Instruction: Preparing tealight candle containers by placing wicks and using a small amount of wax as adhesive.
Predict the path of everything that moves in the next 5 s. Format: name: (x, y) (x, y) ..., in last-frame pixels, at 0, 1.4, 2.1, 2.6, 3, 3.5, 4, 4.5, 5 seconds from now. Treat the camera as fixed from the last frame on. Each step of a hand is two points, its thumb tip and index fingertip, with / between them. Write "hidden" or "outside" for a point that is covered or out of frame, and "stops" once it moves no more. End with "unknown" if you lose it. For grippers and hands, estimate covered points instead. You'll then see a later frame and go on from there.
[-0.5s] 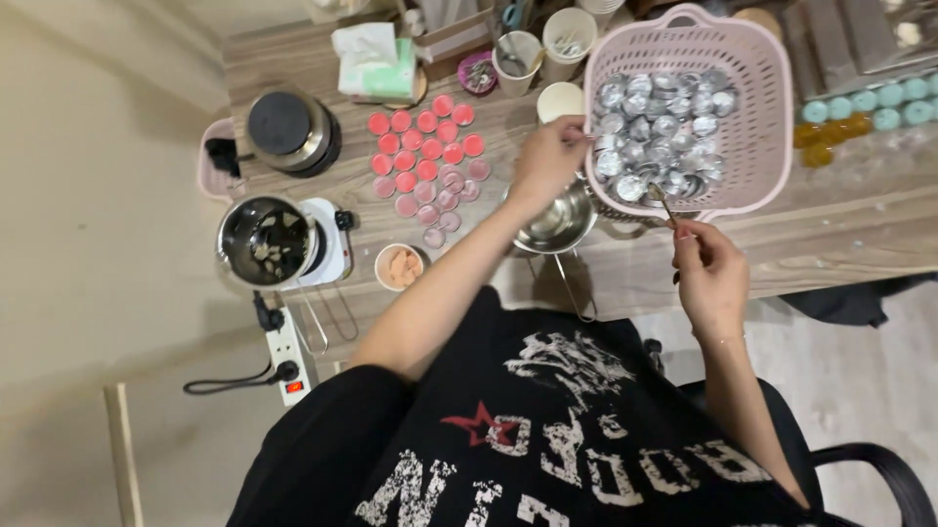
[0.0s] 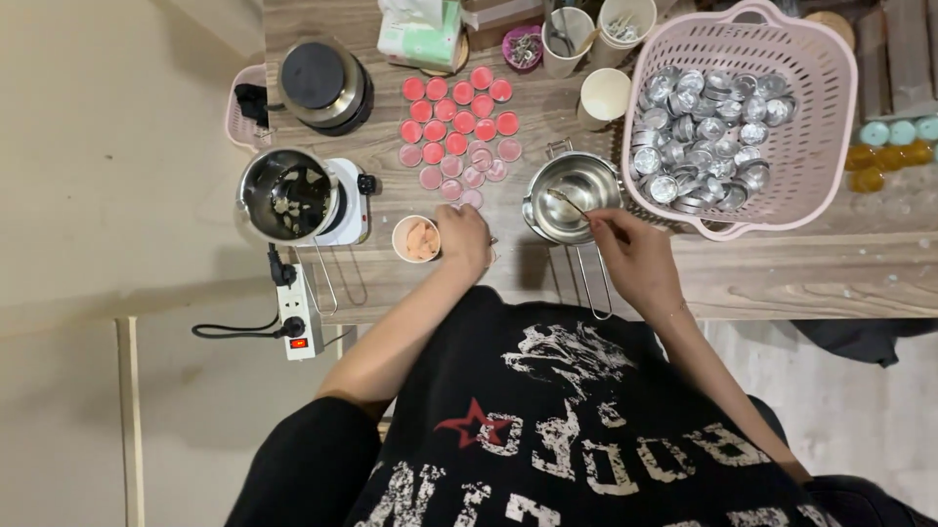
small metal spoon: (575, 206) (477, 251) (481, 252) (477, 246) (478, 242) (475, 233) (461, 222) (459, 202) (465, 200)
aluminium tealight cup: hidden (459, 233) (470, 238) (464, 237) (457, 232) (453, 225) (446, 227) (447, 212) (454, 211)
left hand: (475, 232)/(466, 226) (436, 220)/(464, 212) (459, 228)/(480, 224) (449, 225)/(471, 221) (436, 219)/(461, 211) (449, 223)/(453, 202) (424, 212)/(453, 205) (435, 209)/(452, 193) (448, 207)/(464, 194)
right hand: (594, 226)/(591, 217) (492, 261)/(480, 269) (496, 259)/(481, 274) (485, 254)/(475, 269) (487, 250)/(481, 255) (493, 244)/(489, 232) (480, 237)/(474, 222) (487, 229)/(482, 216) (499, 214)/(479, 206)

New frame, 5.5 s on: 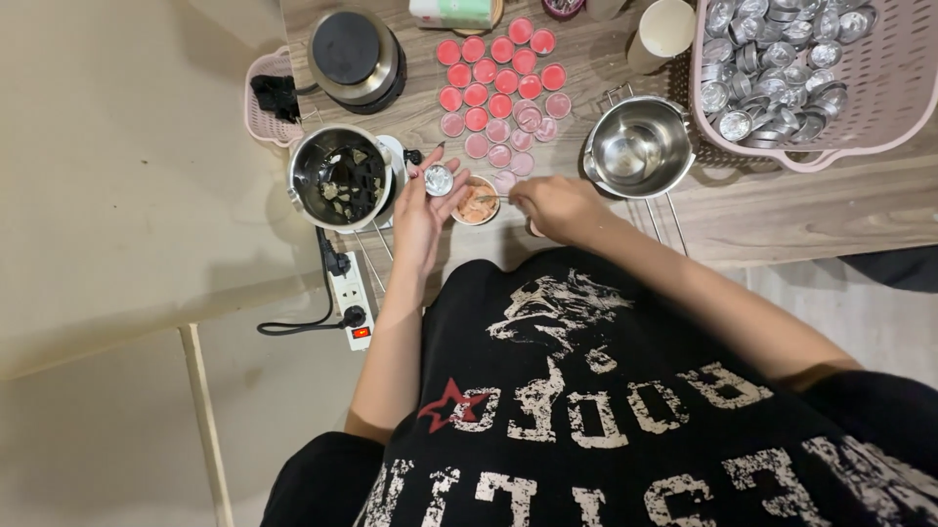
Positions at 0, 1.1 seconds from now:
small metal spoon: (497, 198) (528, 175)
aluminium tealight cup: (438, 180) (477, 206)
left hand: (413, 169)/(439, 150) (458, 173)/(497, 188)
right hand: (517, 203)/(511, 199) (556, 190)/(545, 181)

